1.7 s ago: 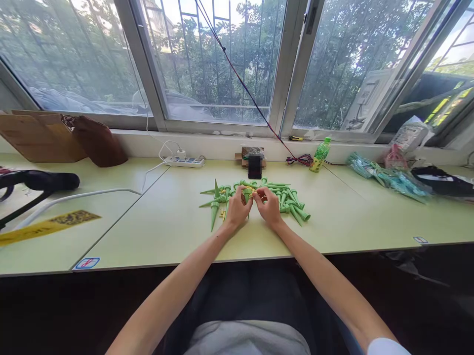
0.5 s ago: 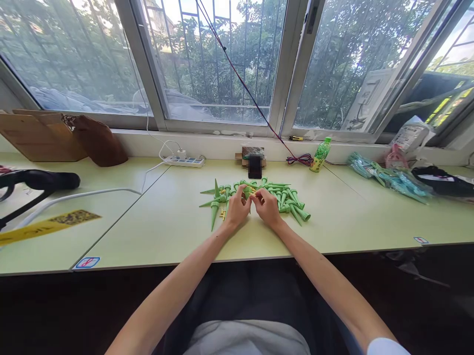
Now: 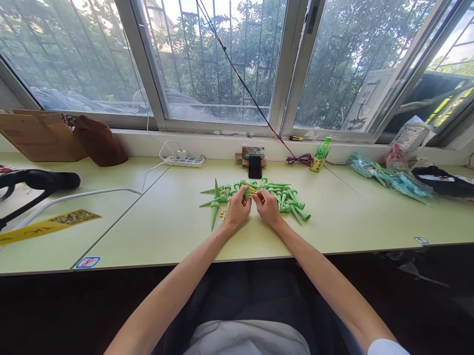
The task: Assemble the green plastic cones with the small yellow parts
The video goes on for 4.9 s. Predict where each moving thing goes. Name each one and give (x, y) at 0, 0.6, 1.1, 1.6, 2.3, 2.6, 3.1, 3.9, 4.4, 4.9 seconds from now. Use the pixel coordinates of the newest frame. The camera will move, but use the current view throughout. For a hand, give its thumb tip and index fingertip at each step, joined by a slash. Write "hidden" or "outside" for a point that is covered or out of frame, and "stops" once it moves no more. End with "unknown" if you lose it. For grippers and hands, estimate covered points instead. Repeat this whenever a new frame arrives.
right hand: (253, 195)/(256, 200) (254, 194)/(257, 201) (255, 194)/(258, 202) (255, 192)/(260, 204) (253, 193)/(255, 202) (256, 191)/(259, 204) (259, 189)/(264, 205) (253, 196)/(251, 192) (253, 199)/(251, 196) (252, 200)/(252, 203)

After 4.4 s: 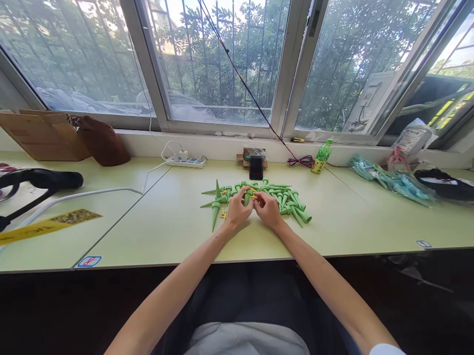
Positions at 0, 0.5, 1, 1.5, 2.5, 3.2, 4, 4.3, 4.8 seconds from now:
left hand: (251, 200)/(252, 189) (253, 199)/(252, 189) (254, 199)/(252, 190) (254, 200)/(253, 190) (257, 198)/(253, 192) (257, 199)/(255, 192) (253, 195)/(256, 196) (254, 196)/(256, 197) (251, 191)/(250, 200)
right hand: (254, 200)/(252, 197) (253, 201)/(253, 204) (253, 203)/(255, 206) (254, 203)/(256, 206) (250, 200)/(256, 206) (252, 197)/(258, 204) (255, 194)/(259, 200) (256, 194)/(260, 200) (250, 197)/(254, 204)

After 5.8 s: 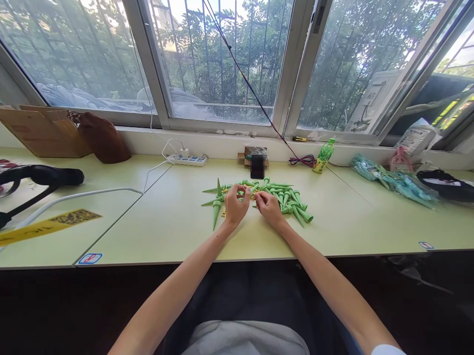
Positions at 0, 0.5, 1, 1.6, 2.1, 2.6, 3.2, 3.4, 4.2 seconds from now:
green plastic cone: (241, 193) (245, 191) (253, 190) (254, 187) (254, 190) (252, 192) (253, 195) (254, 198) (255, 201)
left hand: (249, 188)/(247, 192) (250, 188)/(250, 196) (252, 190)/(252, 195) (255, 195)/(254, 192) (256, 197)/(255, 191) (250, 190)/(249, 194) (254, 189)/(252, 205) (256, 191)/(252, 204) (257, 198)/(252, 201)

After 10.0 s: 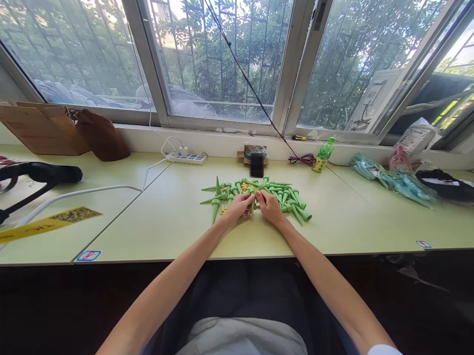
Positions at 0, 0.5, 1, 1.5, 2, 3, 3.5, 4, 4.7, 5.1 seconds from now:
small yellow part: (256, 194) (258, 191) (258, 193) (257, 191) (256, 193) (256, 194) (259, 192) (259, 194) (266, 191) hidden
right hand: (256, 192)/(260, 202) (258, 190)/(261, 199) (258, 190)/(261, 201) (259, 189)/(260, 199) (256, 191)/(261, 199) (257, 191)/(261, 199) (260, 188)/(263, 200) (261, 189)/(264, 199) (266, 188)/(266, 195) (266, 189)/(266, 196)

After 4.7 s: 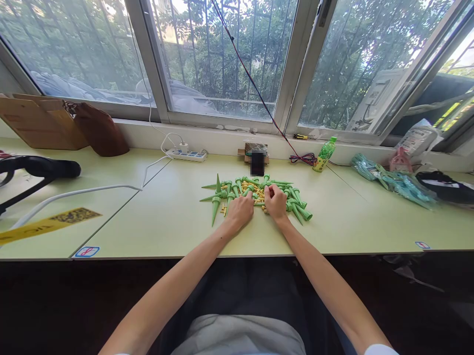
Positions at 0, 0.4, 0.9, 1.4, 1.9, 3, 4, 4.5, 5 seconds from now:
left hand: (253, 200)/(252, 198) (252, 200)/(252, 195) (249, 196)/(253, 192) (251, 196)/(255, 195) (251, 197)/(255, 195) (257, 198)/(257, 199) (254, 191)/(253, 195) (256, 190)/(254, 194) unknown
right hand: (266, 187)/(266, 194) (266, 187)/(266, 194) (264, 193)/(262, 191) (263, 195)/(261, 195) (264, 195)/(262, 197) (258, 191)/(257, 194) (260, 190)/(259, 198) (253, 194)/(254, 190) (256, 194)/(255, 193)

